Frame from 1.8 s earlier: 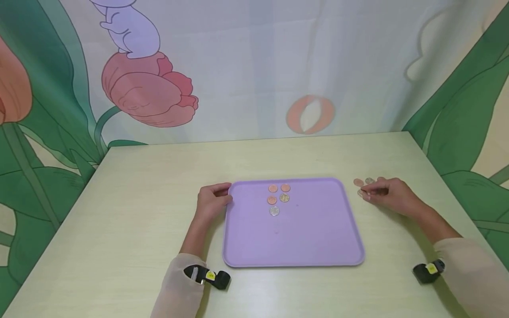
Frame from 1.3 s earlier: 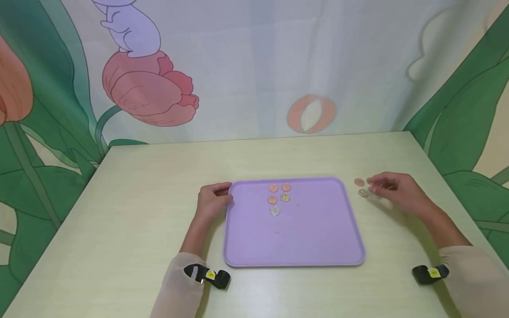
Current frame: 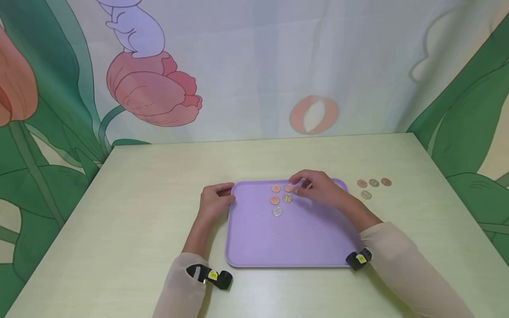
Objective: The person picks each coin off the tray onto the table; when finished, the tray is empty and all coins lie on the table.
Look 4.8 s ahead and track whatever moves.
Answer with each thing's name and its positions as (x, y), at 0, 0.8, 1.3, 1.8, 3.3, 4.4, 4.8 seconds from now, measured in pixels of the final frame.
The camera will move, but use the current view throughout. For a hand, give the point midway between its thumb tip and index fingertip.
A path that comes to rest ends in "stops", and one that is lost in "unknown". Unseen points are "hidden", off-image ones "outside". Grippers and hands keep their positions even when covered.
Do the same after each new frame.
gold coin: (287, 199) (287, 199) (287, 199) (287, 199) (290, 197) (308, 181) (332, 179)
right hand: (290, 185) (287, 194) (285, 196) (285, 197) (286, 196) (304, 183) (325, 181)

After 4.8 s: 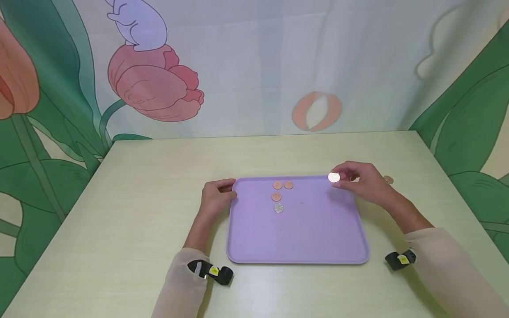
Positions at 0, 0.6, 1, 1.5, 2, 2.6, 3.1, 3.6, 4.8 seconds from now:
gold coin: (334, 177) (364, 180) (381, 187) (383, 192) stops
right hand: (327, 178) (354, 180) (371, 185) (373, 190) (373, 188) (372, 189) (375, 186) (370, 181) (293, 175)

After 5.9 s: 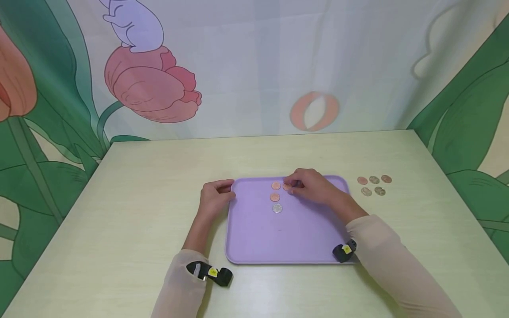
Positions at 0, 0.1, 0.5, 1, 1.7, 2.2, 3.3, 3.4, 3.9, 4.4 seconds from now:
copper coin: (286, 186) (287, 186) (287, 188) (289, 189) (291, 188) (290, 186) (292, 177) (292, 176) (309, 169) (330, 165)
right hand: (285, 185) (285, 186) (286, 187) (285, 188) (286, 189) (285, 184) (290, 177) (290, 176) (304, 170) (323, 165)

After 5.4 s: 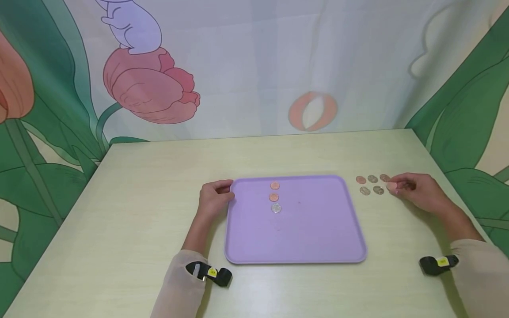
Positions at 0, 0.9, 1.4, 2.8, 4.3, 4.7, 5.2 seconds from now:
right hand: (380, 184) (380, 185) (381, 183) (291, 188) (276, 208) stops

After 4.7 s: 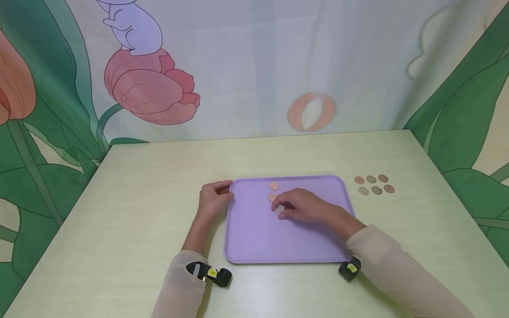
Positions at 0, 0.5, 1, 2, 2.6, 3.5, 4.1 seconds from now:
silver coin: (279, 209) (281, 208) (285, 205) (328, 192) (361, 198) (370, 203) (370, 203)
right hand: (275, 210) (277, 207) (282, 203) (322, 190) (352, 196) (362, 201) (363, 200)

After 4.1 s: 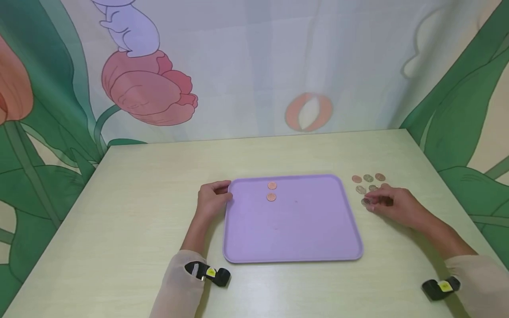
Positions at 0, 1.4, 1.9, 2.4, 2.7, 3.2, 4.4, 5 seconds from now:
copper coin: (271, 197) (271, 197) (271, 197) (271, 197) (271, 198) (272, 196) (276, 190) (294, 185)
right hand: (360, 199) (290, 181) (270, 192) (270, 196) (270, 196) (270, 195) (275, 190) (291, 186)

